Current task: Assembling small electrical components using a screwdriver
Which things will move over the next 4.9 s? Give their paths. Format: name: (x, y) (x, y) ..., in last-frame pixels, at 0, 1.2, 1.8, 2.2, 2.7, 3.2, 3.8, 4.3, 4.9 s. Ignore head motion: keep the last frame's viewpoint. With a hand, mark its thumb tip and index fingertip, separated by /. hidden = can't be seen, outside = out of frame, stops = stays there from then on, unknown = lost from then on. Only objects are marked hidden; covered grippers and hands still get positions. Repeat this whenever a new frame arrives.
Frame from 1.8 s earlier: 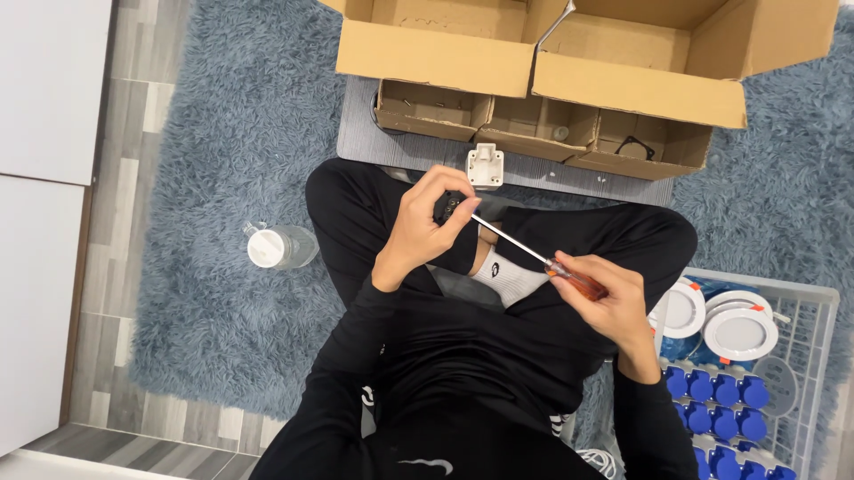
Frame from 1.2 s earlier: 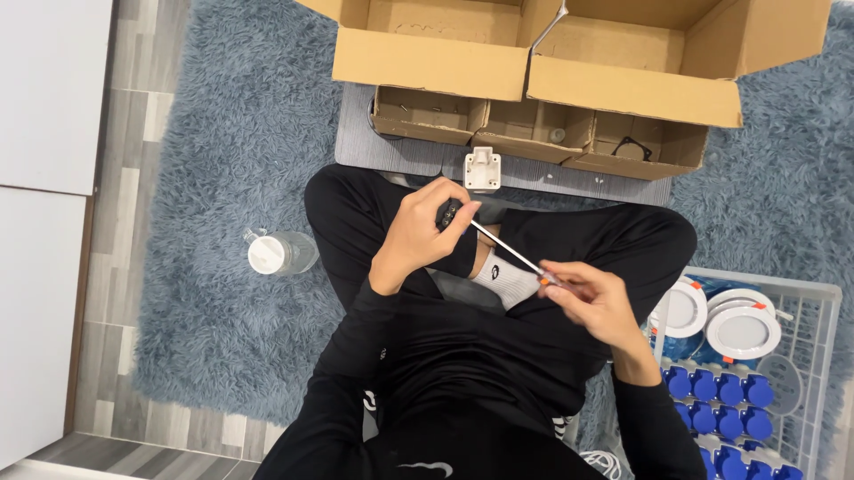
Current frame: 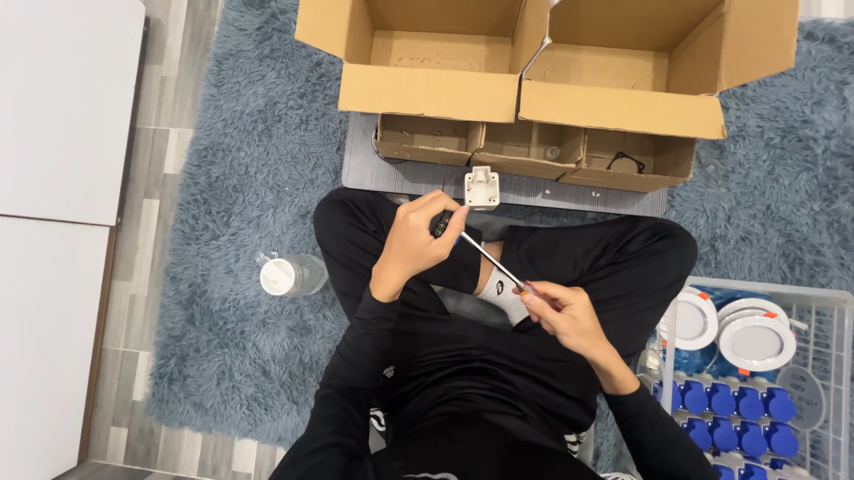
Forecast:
orange-handled screwdriver: (511, 276) (511, 278) (503, 281) (504, 282) (501, 285) (500, 284) (493, 288) (477, 347) (464, 341)
blue and black socket with flip lid: (442, 224) (441, 224) (438, 223) (433, 221) (442, 223) (437, 224) (435, 224) (417, 210) (478, 248)
left hand: (465, 205)/(460, 221) (462, 205)/(458, 223) (460, 204)/(455, 221) (456, 204)/(450, 216) (461, 202)/(454, 223) (457, 202)/(452, 223) (456, 203)/(451, 222) (449, 226)/(431, 193) (473, 228)/(499, 230)
right hand: (529, 297)/(519, 289) (521, 302)/(522, 283) (520, 302)/(509, 299) (519, 304)/(513, 292) (527, 301)/(515, 311) (509, 304)/(510, 287) (509, 299)/(514, 326) (500, 356)/(494, 344) (499, 300)/(502, 274)

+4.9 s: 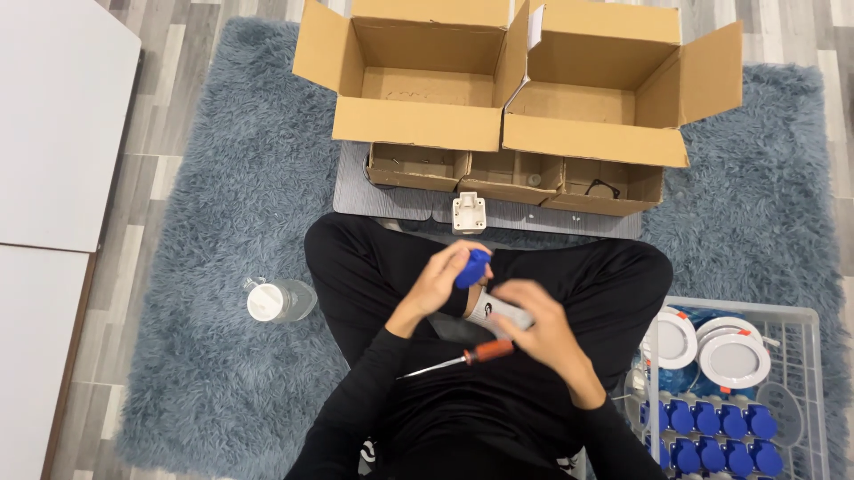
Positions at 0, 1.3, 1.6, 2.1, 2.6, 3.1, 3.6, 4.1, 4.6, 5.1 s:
blue and black socket with flip lid: (471, 268) (491, 300) (491, 286) (499, 278) (502, 279) (500, 278) (497, 276) (498, 280) (469, 215) hidden
left hand: (466, 249)/(491, 251) (481, 275)/(501, 284) (494, 283)/(506, 266) (503, 312)/(501, 254) (500, 298)/(500, 258) (498, 290)/(501, 257) (499, 290)/(501, 257) (502, 300)/(507, 260) (476, 220)/(479, 196) (429, 110)/(417, 96)
right hand: (493, 319)/(495, 294) (476, 317)/(498, 275) (480, 308)/(505, 263) (503, 296)/(510, 261) (518, 286)/(513, 258) (504, 298)/(512, 259) (503, 293)/(504, 273) (504, 291)/(506, 264) (526, 279)/(530, 254) (560, 247)/(567, 230)

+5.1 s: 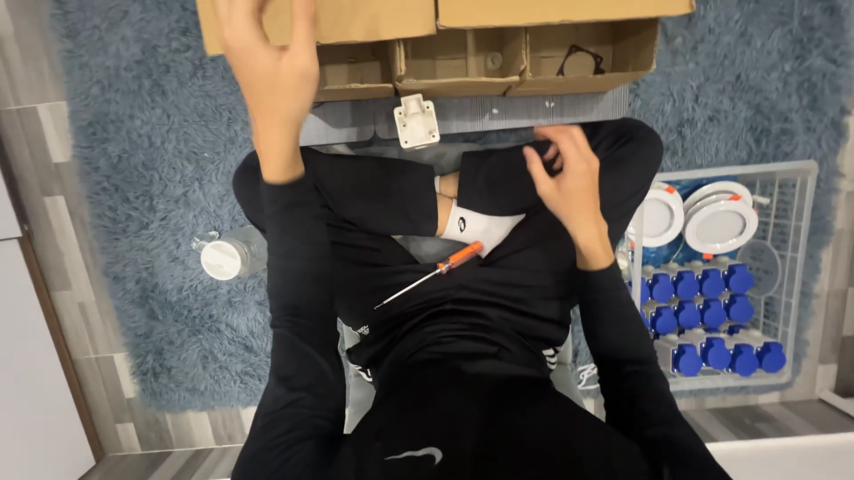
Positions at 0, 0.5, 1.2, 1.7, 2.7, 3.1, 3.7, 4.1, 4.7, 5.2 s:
white square plastic housing: (416, 121) (416, 121) (421, 138) (429, 154) (430, 154) (431, 155) (434, 154) (431, 160) (443, 160) (435, 158)
left hand: outside (409, 156)/(377, 117) (448, 164)/(411, 115) (445, 160)/(425, 126) (445, 160)/(425, 134) (447, 161)/(427, 135) (445, 162)/(429, 135) (457, 179)/(422, 135) (456, 185)/(439, 142) (446, 179)/(431, 133)
right hand: (529, 154)/(536, 131) (492, 139)/(494, 131) (429, 138)/(424, 133) (428, 143)/(420, 138) (430, 149)/(421, 147) (430, 149)/(422, 149) (432, 150)/(424, 150) (461, 145)/(453, 140) (478, 153)/(476, 148) (443, 148)/(438, 141)

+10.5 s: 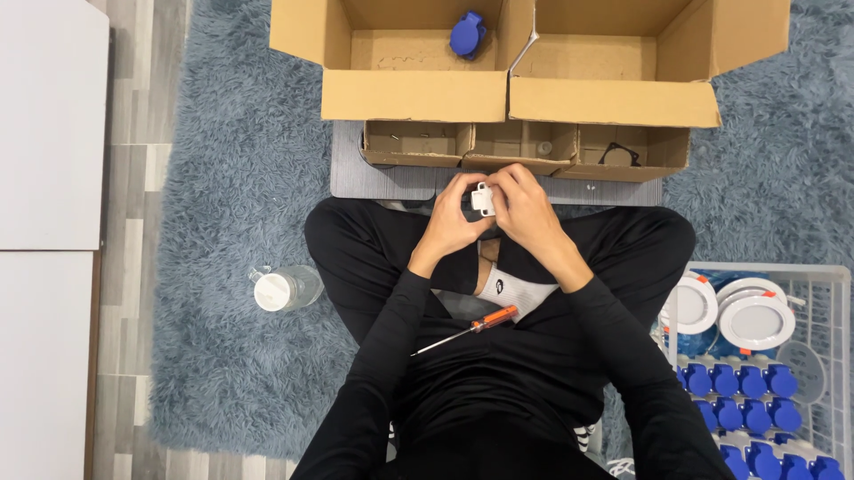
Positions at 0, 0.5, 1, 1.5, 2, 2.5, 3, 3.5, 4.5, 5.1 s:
right hand: (495, 185)/(487, 185) (517, 198)/(511, 196) (508, 205)/(504, 206) (506, 208)/(501, 210) (507, 210)/(501, 211) (504, 211)/(499, 212) (503, 211)/(497, 211) (503, 207)/(499, 208) (506, 205)/(500, 207) (489, 211)/(486, 212)

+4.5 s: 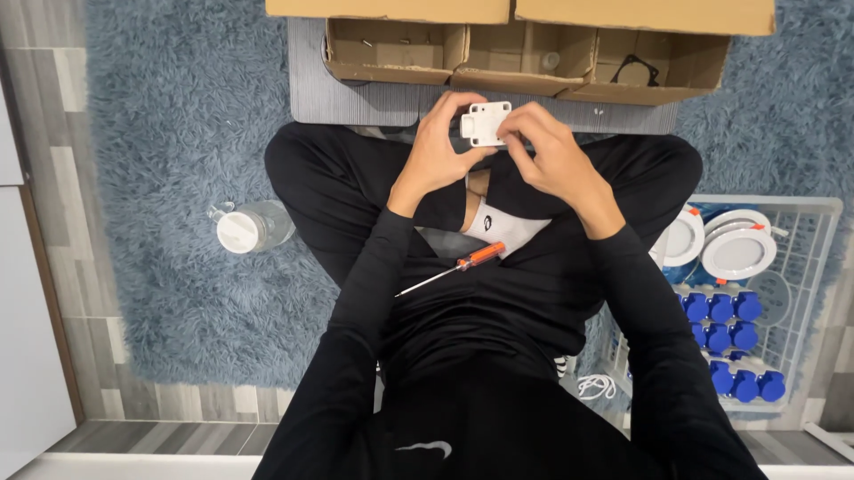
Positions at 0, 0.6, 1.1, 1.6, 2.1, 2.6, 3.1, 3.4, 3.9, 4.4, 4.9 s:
white square plastic housing: (487, 124) (485, 126) (483, 125) (483, 125) (481, 127) (481, 125) (482, 125) (484, 124) (477, 145) (483, 159) (498, 157)
left hand: (491, 155)/(485, 100) (486, 156)/(485, 102) (485, 155)/(484, 101) (483, 155)/(484, 102) (483, 154)/(483, 101) (483, 155)/(483, 101) (483, 155)/(484, 100) (486, 155)/(484, 101) (490, 166)/(476, 111) (480, 160)/(479, 126) (488, 186)/(492, 137)
right hand: (508, 134)/(501, 136) (488, 142)/(483, 143) (489, 140)/(485, 143) (489, 140)/(484, 144) (489, 139)/(487, 145) (488, 142)/(486, 146) (491, 141)/(486, 143) (492, 137)/(487, 142) (523, 122)/(514, 115) (521, 125)/(512, 120) (504, 168)/(504, 129)

